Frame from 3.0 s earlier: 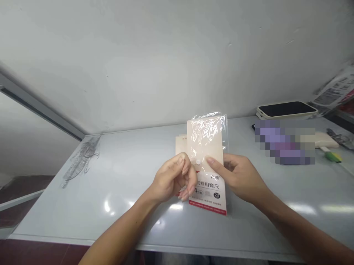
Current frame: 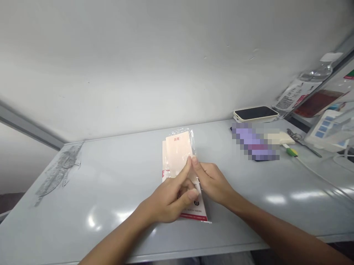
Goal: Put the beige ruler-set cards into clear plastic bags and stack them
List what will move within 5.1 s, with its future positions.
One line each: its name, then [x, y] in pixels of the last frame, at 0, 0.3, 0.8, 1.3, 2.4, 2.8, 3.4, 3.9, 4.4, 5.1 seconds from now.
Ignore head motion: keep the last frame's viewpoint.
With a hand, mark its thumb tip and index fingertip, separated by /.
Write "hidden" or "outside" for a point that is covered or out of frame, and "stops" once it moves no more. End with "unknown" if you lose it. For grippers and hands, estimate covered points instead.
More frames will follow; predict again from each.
left hand: [194, 192]/[190, 158] [195, 193]/[191, 159] [185, 178]/[189, 164] [173, 164]/[177, 178] [169, 162]/[174, 177] [169, 162]/[174, 177] [170, 163]/[174, 177] [172, 163]/[175, 178] [172, 164]/[176, 178] [170, 221]/[173, 190]

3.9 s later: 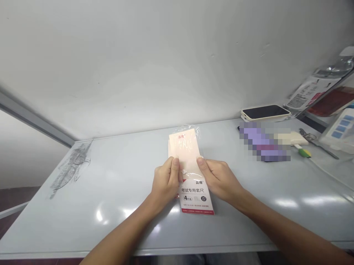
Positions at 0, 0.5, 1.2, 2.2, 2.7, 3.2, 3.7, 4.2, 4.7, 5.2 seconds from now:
beige ruler-set card: [190, 171] [190, 171] [188, 170] [188, 172] [190, 165] [158, 163] [150, 163] stops
beige ruler-set card: [173, 155] [173, 155] [173, 155] [173, 155] [173, 155] [173, 155] [181, 167] [191, 169] [199, 170] [199, 180]
clear plastic bag: [192, 169] [191, 168] [190, 169] [191, 169] [194, 161] [222, 149] [223, 160] [231, 162] stops
clear plastic bag: hidden hidden hidden hidden hidden [181, 169] [181, 168] [192, 168] [198, 171] [199, 180]
left hand: [178, 161]/[181, 175] [179, 162]/[181, 175] [178, 215]/[179, 187] [164, 195]/[191, 220] [180, 159]/[177, 160] [152, 150]/[146, 160] [178, 161]/[169, 167] [182, 162]/[180, 172] [184, 169]/[184, 174] [185, 178]/[183, 181]
right hand: [198, 161]/[209, 178] [198, 161]/[208, 178] [198, 161]/[209, 178] [198, 162]/[213, 178] [204, 152]/[195, 161] [224, 135]/[220, 144] [216, 142]/[217, 139] [190, 166]/[187, 170] [193, 171]/[190, 178] [195, 179]/[196, 187]

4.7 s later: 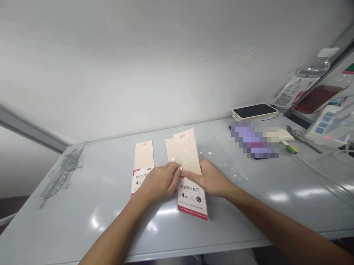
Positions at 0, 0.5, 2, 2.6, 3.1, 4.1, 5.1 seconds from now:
beige ruler-set card: [189, 172] [190, 181] [188, 160] [188, 167] [171, 160] [143, 163] [143, 163]
beige ruler-set card: [171, 153] [171, 153] [171, 153] [171, 153] [171, 153] [180, 163] [185, 169]
clear plastic bag: [190, 172] [191, 181] [189, 157] [190, 167] [201, 158] [216, 158] [219, 158]
clear plastic bag: [171, 155] [171, 155] [171, 155] [171, 155] [171, 155] [182, 165] [186, 170]
left hand: [177, 171]/[177, 176] [178, 180]/[177, 183] [171, 160]/[166, 153] [176, 162]/[176, 171] [159, 153]/[159, 161] [170, 167]/[168, 175] [176, 169]/[172, 180]
right hand: [185, 173]/[182, 180] [188, 180]/[189, 188] [188, 165]/[181, 160] [188, 164]/[181, 161] [194, 153]/[196, 154] [208, 140]/[207, 138] [189, 174]/[187, 181]

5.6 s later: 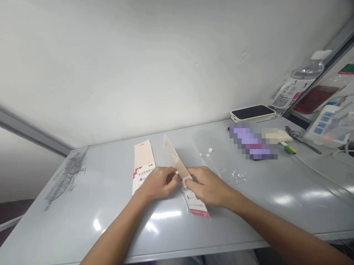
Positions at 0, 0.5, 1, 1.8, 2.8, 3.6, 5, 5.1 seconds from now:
beige ruler-set card: [185, 175] [186, 177] [185, 174] [177, 154] [145, 161] [148, 151] [170, 155] [169, 155]
clear plastic bag: [185, 177] [186, 179] [185, 176] [180, 152] [217, 158] [203, 150] [196, 163] [195, 163]
left hand: [176, 177]/[169, 184] [178, 178]/[172, 187] [177, 175]/[173, 184] [165, 155]/[166, 165] [144, 154]/[135, 163] [150, 151]/[151, 153] [168, 157]/[170, 156] [169, 158]/[169, 156]
right hand: [190, 180]/[193, 187] [190, 182]/[195, 190] [189, 179]/[192, 187] [185, 160]/[182, 158] [209, 144]/[215, 143] [203, 148]/[200, 144] [188, 163]/[188, 160] [186, 166]/[188, 160]

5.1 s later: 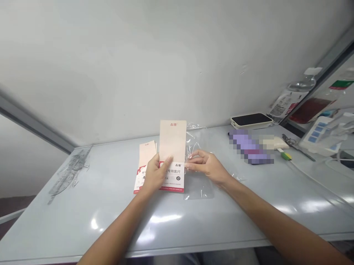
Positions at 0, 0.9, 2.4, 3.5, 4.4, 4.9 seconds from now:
beige ruler-set card: [172, 155] [166, 154] [182, 168] [182, 166] [185, 169] [184, 174]
clear plastic bag: [197, 162] [191, 166] [195, 167] [185, 166] [186, 167] [185, 173]
left hand: [172, 158]/[172, 157] [167, 157]/[167, 155] [181, 170]/[179, 177] [170, 161]/[165, 173] [181, 165]/[179, 171] [181, 170]/[178, 181]
right hand: [189, 166]/[190, 160] [183, 167]/[184, 164] [189, 160]/[184, 156] [181, 172]/[177, 167] [183, 174]/[180, 177] [182, 179]/[179, 180]

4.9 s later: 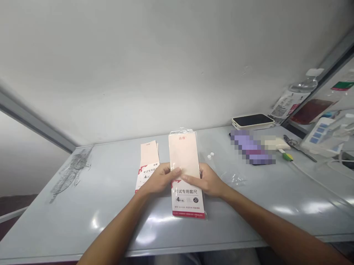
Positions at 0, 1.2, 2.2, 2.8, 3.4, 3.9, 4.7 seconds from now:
beige ruler-set card: [149, 163] [149, 163] [153, 160] [154, 159] [151, 133] [182, 139] [174, 140]
beige ruler-set card: [186, 174] [180, 165] [180, 168] stops
clear plastic bag: [224, 166] [224, 166] [219, 163] [216, 159] [221, 153] [200, 159] [195, 170]
clear plastic bag: [186, 172] [182, 166] [181, 169] stops
left hand: [182, 169]/[179, 180] [171, 158]/[162, 172] [156, 167]/[143, 170] [158, 168]/[143, 165] [153, 149]/[141, 139] [192, 185]/[192, 167] [177, 163]/[181, 159]
right hand: [184, 178]/[181, 180] [187, 168]/[184, 163] [205, 157]/[209, 157] [209, 152]/[210, 157] [213, 155]/[212, 162] [189, 179]/[182, 181] [184, 164]/[191, 149]

